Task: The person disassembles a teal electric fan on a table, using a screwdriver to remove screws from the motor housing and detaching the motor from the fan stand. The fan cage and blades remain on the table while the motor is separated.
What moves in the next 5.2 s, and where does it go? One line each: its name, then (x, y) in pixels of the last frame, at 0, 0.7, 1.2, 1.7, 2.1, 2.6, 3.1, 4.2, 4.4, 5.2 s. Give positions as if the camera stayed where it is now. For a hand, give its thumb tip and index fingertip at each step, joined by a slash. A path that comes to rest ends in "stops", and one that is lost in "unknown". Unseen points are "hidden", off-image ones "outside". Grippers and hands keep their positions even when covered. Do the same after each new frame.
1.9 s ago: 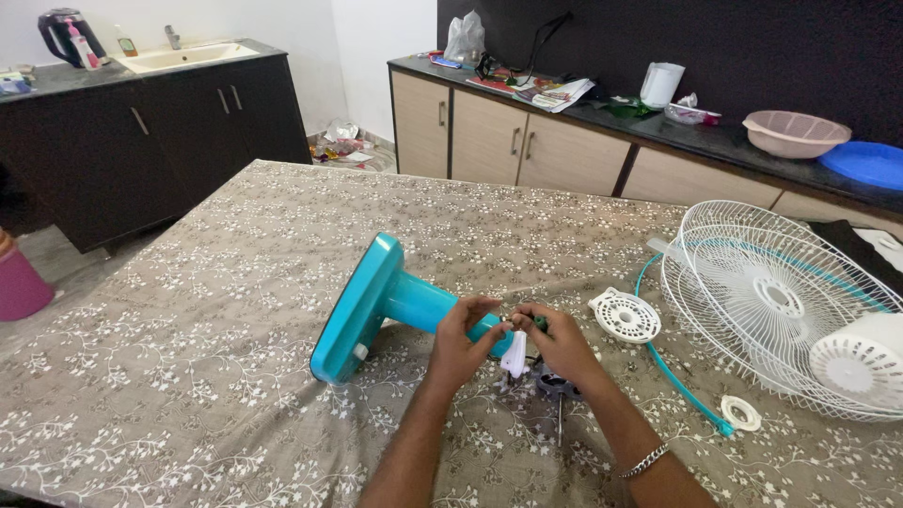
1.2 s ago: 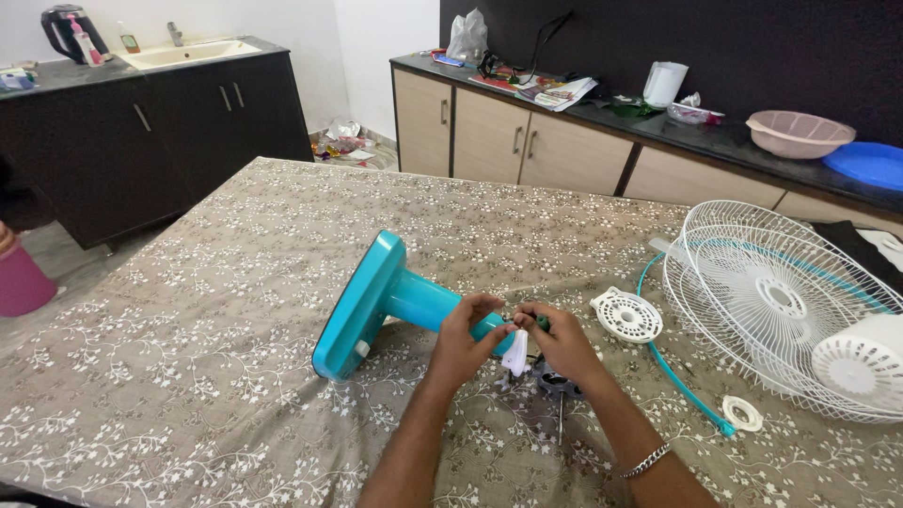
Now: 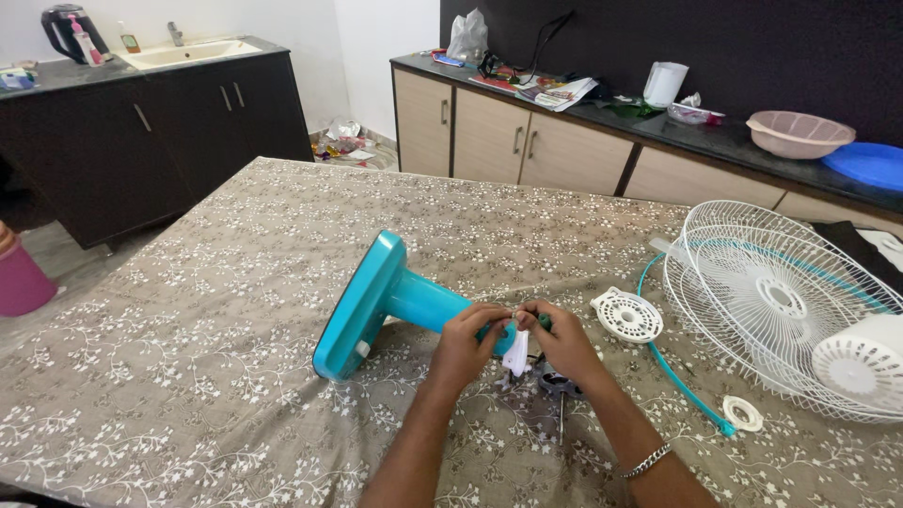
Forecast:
green-handled screwdriver: (540, 320) (548, 312) (555, 310) (550, 312) (553, 313) (552, 313) stops
right hand: (520, 316)/(518, 313) (529, 311)/(524, 301) (531, 303)/(530, 293) (522, 316)/(527, 295) (530, 308)/(521, 303) stops

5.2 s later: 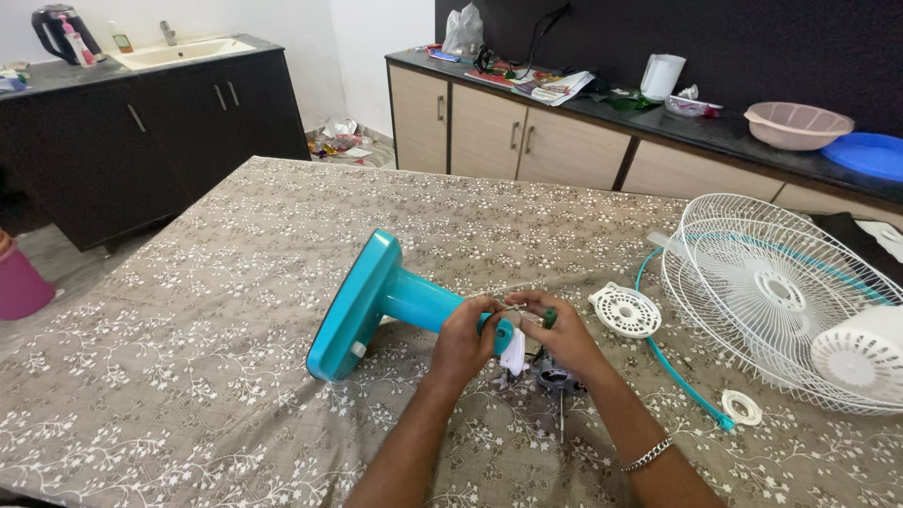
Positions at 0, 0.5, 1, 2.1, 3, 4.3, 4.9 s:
left hand: (500, 315)/(493, 305) (499, 315)/(493, 306) (498, 312)/(487, 301) (502, 317)/(500, 305) (503, 324)/(500, 313) (506, 324)/(496, 329) (505, 323)/(497, 327)
right hand: (518, 322)/(512, 299) (520, 318)/(513, 296) (519, 317)/(510, 298) (516, 321)/(512, 311) stops

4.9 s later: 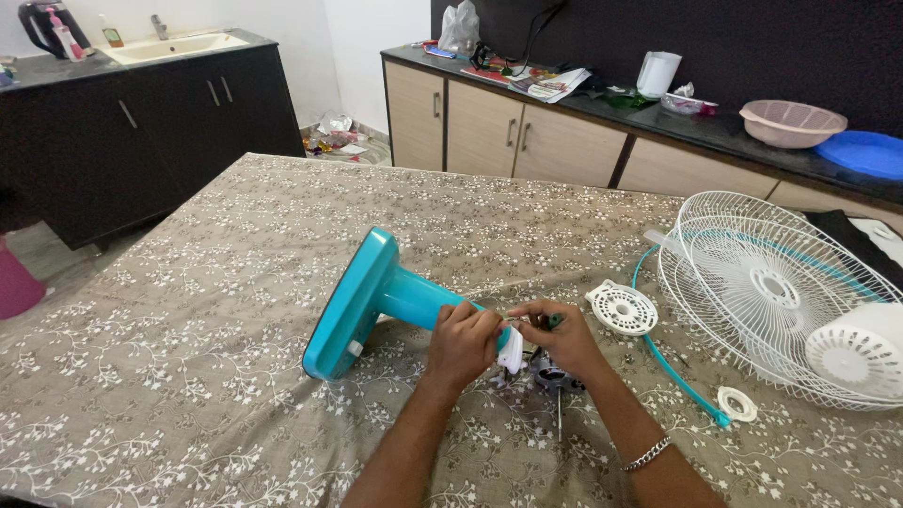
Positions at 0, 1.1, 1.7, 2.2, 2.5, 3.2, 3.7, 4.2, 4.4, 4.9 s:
teal fan stand: (388, 296) (388, 296) (395, 297) (392, 298) (391, 296) (390, 290) (391, 274) (393, 267) (386, 255) (370, 280)
fan motor with white bracket: (552, 373) (552, 373) (552, 373) (563, 364) (562, 364) (566, 367) (566, 341) (576, 333) (587, 318) (567, 319)
green-handled screwdriver: (549, 320) (661, 359) (649, 369) (587, 344) (585, 341) (584, 334) (598, 327) (605, 334) (614, 327) hidden
left hand: (502, 323)/(494, 327) (451, 319)/(425, 330) (475, 313)/(473, 316) (475, 317)/(476, 321) (476, 316)/(475, 320) (495, 316)/(485, 304) (504, 301)/(499, 273) (506, 304)/(499, 269) (504, 302)/(502, 263) (439, 285)/(448, 264)
right hand: (517, 328)/(512, 317) (642, 362)/(649, 358) (615, 370)/(632, 361) (565, 339)/(577, 334) (562, 338)/(560, 342) (555, 338)/(562, 337) (568, 318)/(583, 294) (574, 319)/(598, 298) (583, 308)/(612, 286) (553, 329)/(588, 302)

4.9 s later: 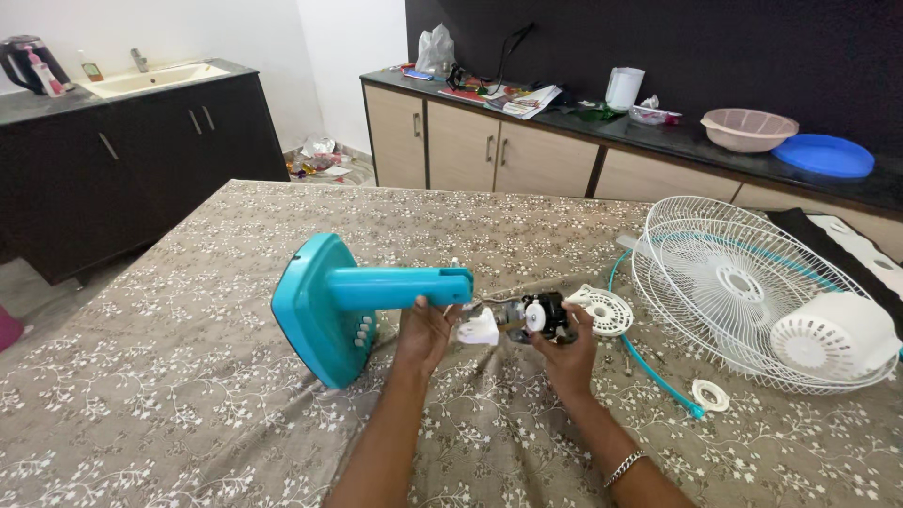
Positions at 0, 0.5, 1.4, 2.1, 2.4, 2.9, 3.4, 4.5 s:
teal fan stand: (353, 294) (354, 320) (374, 308) (377, 304) (378, 311) (381, 304) (382, 314) (379, 321)
fan motor with white bracket: (536, 317) (542, 338) (537, 351) (534, 354) (532, 346) (526, 355) stops
green-handled screwdriver: hidden hidden hidden (593, 380) (597, 378) (603, 374) (506, 323) (489, 324)
left hand: (420, 295)/(428, 275) (443, 329)/(443, 296) (441, 319)/(440, 312) (432, 320)/(407, 320) (435, 320)/(417, 314) (437, 321)/(434, 310) (435, 334)/(428, 306) (434, 327)/(435, 312)
right hand: (532, 332)/(564, 305) (543, 361)/(573, 337) (572, 381)/(573, 359) (572, 392)/(568, 348) (574, 380)/(569, 346) (581, 398)/(579, 362) (479, 329)/(484, 307) (466, 328)/(468, 308)

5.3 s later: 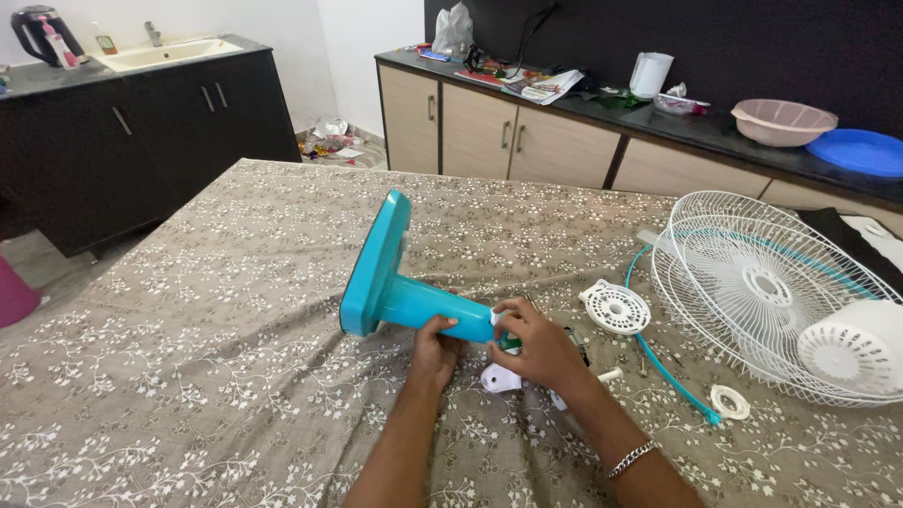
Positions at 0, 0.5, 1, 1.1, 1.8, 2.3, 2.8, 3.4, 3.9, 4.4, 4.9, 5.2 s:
teal fan stand: (399, 296) (405, 291) (406, 293) (405, 295) (404, 294) (406, 294) (408, 300) (412, 304) (421, 307) (413, 310) stops
fan motor with white bracket: (556, 370) (556, 370) (556, 370) (556, 370) (556, 370) (556, 370) (556, 370) (556, 370) (556, 370) (574, 371) (572, 362) (559, 346)
green-handled screwdriver: (509, 343) (510, 337) (515, 340) (511, 341) (514, 349) (516, 349) (547, 333) (700, 356) (693, 382) (655, 370) (617, 358) (594, 350)
small white plastic knob: (497, 317) (495, 323) (500, 326) (496, 331) (502, 325) (503, 331) (527, 304) (675, 357) (675, 373) (675, 392) stops
left hand: (451, 322)/(454, 295) (456, 325)/(447, 294) (459, 326)/(453, 294) (459, 327)/(458, 294) (457, 325)/(457, 297) (456, 325)/(458, 296) (452, 323)/(456, 305) (445, 314)/(442, 306) (449, 308)/(451, 329) (514, 381)/(494, 352) (525, 359)/(509, 348) (509, 338)/(507, 346)
right hand: (493, 351)/(501, 335) (511, 341)/(494, 314) (495, 341)/(501, 316) (505, 344)/(495, 325) (513, 349)/(496, 330) (496, 350)/(493, 336) (522, 328)/(516, 316) (674, 358)/(669, 351) (665, 384)/(678, 385) (558, 409)/(606, 353) (556, 385)/(590, 341) (557, 359)/(570, 334)

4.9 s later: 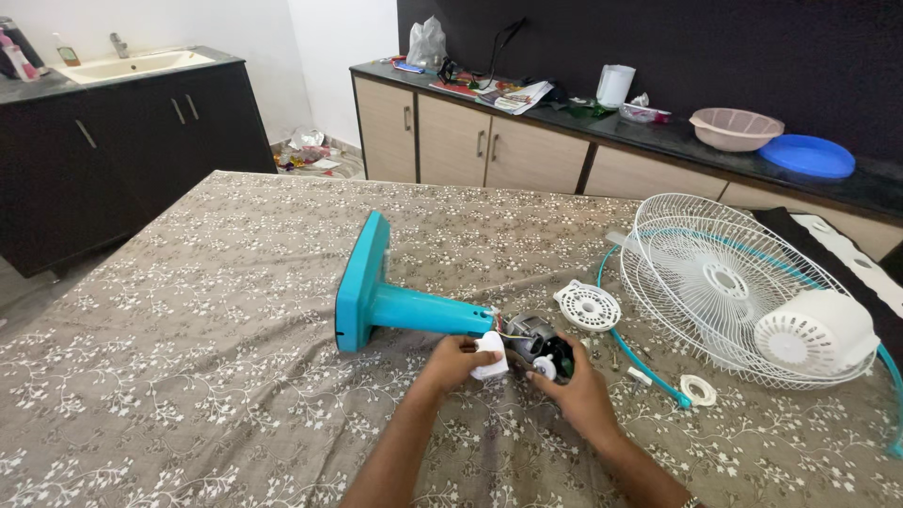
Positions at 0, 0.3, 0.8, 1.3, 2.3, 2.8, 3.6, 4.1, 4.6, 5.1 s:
fan motor with white bracket: (533, 349) (522, 335) (502, 339) stops
green-handled screwdriver: (585, 349) (563, 343) (547, 344) (560, 329) (551, 355) (537, 353) stops
left hand: (499, 355)/(484, 346) (482, 335)/(481, 344) (487, 354)/(464, 325) (486, 341)/(480, 317) (495, 346)/(485, 323) (493, 349)/(487, 325) (492, 351)/(488, 326) (494, 351)/(487, 325) (493, 355)/(484, 327) (498, 357)/(493, 335)
right hand: (529, 378)/(560, 334) (529, 353)/(541, 329) (519, 356)/(521, 327) (547, 330)/(542, 323) (544, 358)/(546, 348) (530, 363)/(542, 342) (531, 365)/(533, 354) (525, 367)/(531, 354) (536, 365)/(537, 347) (532, 370)/(534, 359)

